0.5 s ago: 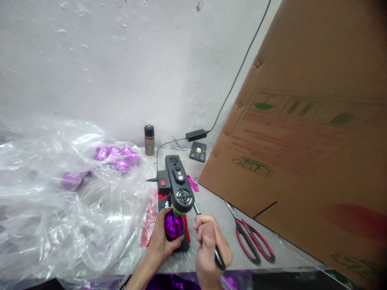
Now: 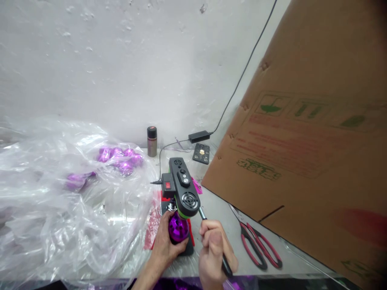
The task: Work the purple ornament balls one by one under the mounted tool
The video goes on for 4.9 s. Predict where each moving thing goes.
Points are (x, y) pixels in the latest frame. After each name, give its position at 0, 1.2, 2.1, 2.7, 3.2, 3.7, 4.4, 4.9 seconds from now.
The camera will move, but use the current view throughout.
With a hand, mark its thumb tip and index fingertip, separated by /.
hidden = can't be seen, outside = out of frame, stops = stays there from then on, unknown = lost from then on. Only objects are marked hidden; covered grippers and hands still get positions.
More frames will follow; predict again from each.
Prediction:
purple faceted ornament ball: (75, 182) (75, 182) (75, 182) (66, 182) (72, 177) (98, 194) (150, 227) (161, 225)
drill press lever with black grip: (220, 254) (214, 256) (219, 245) hidden hidden hidden (220, 251) (222, 249)
right hand: (213, 231)/(202, 249) (215, 239)/(198, 255) (210, 229)/(205, 250) unknown

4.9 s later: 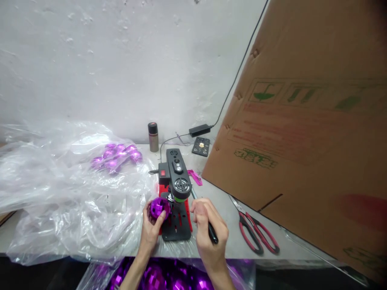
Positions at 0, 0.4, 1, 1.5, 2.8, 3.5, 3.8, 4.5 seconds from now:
purple faceted ornament ball: (160, 210) (169, 212) (172, 212) (173, 215) (176, 213) stops
drill press lever with black grip: (208, 225) (210, 219) (211, 222) (210, 223) (211, 224) (208, 232) (209, 233) (208, 235)
left hand: (165, 210)/(155, 201) (177, 221)/(165, 202) (179, 221)/(166, 201) (177, 225)/(165, 203) (183, 220)/(170, 202) stops
right hand: (200, 204)/(194, 223) (201, 197)/(196, 218) (201, 199)/(195, 218) (200, 201)/(194, 218) (201, 203)/(193, 218) (202, 212)/(193, 229) (202, 213)/(193, 229) (202, 217)/(193, 232)

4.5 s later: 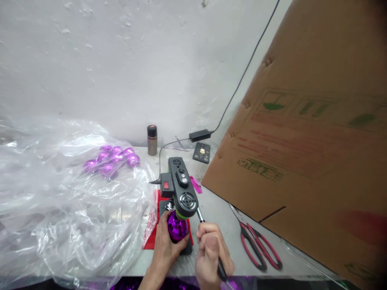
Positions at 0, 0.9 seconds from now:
purple faceted ornament ball: (178, 226) (172, 254)
drill press lever with black grip: (216, 258) (221, 250)
left hand: (183, 233)/(169, 212) (179, 267)/(165, 236)
right hand: (209, 236)/(198, 253) (211, 222)/(202, 246)

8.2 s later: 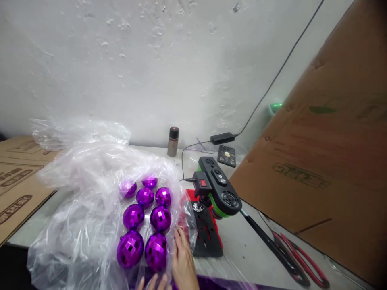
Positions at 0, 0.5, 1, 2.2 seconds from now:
purple faceted ornament ball: (130, 250) (130, 250) (124, 240) (187, 225)
large clear plastic bag: (103, 209) (101, 210) (115, 200) (115, 200)
right hand: (175, 243)/(170, 225) (177, 233)/(167, 220) (162, 241)/(156, 220) outside

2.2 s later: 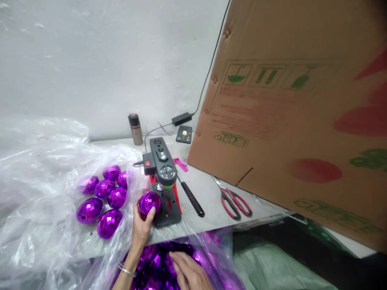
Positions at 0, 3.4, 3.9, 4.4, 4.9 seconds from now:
purple faceted ornament ball: (149, 205) (160, 201) (165, 201) stops
drill press lever with black grip: (192, 199) (192, 199) (192, 199) (195, 204) (197, 211)
left hand: (153, 205)/(143, 197) (163, 206)/(153, 192) (170, 208)/(160, 190) stops

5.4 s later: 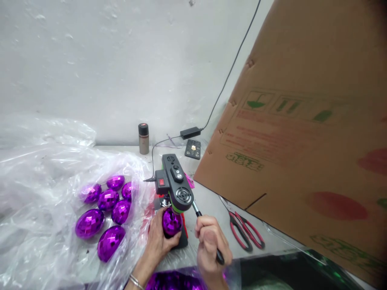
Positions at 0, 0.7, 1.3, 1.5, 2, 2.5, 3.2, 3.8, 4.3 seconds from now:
purple faceted ornament ball: (172, 222) (173, 221) (173, 220) (166, 250) hidden hidden hidden hidden hidden
purple faceted ornament ball: (111, 243) (111, 243) (111, 243) (111, 243) (117, 240) (120, 232) (164, 224) (171, 221) (172, 223)
drill press lever with black grip: (212, 242) (212, 239) (216, 233) (218, 227) (214, 233) (219, 227) (213, 231) (214, 234) (212, 242)
left hand: (175, 230)/(166, 209) (175, 229)/(166, 208) (175, 230)/(165, 208) (169, 260)/(158, 232) (114, 248)/(116, 225) (107, 231)/(115, 218) (169, 229)/(154, 213) (175, 228)/(163, 210) (175, 229)/(163, 210)
right hand: (204, 230)/(197, 242) (207, 228)/(197, 244) (209, 223)/(200, 242) (211, 210)/(206, 237) (206, 221)/(199, 242) (209, 207)/(204, 235) (208, 214)/(203, 238) (209, 216)/(203, 238) (207, 227)/(199, 245)

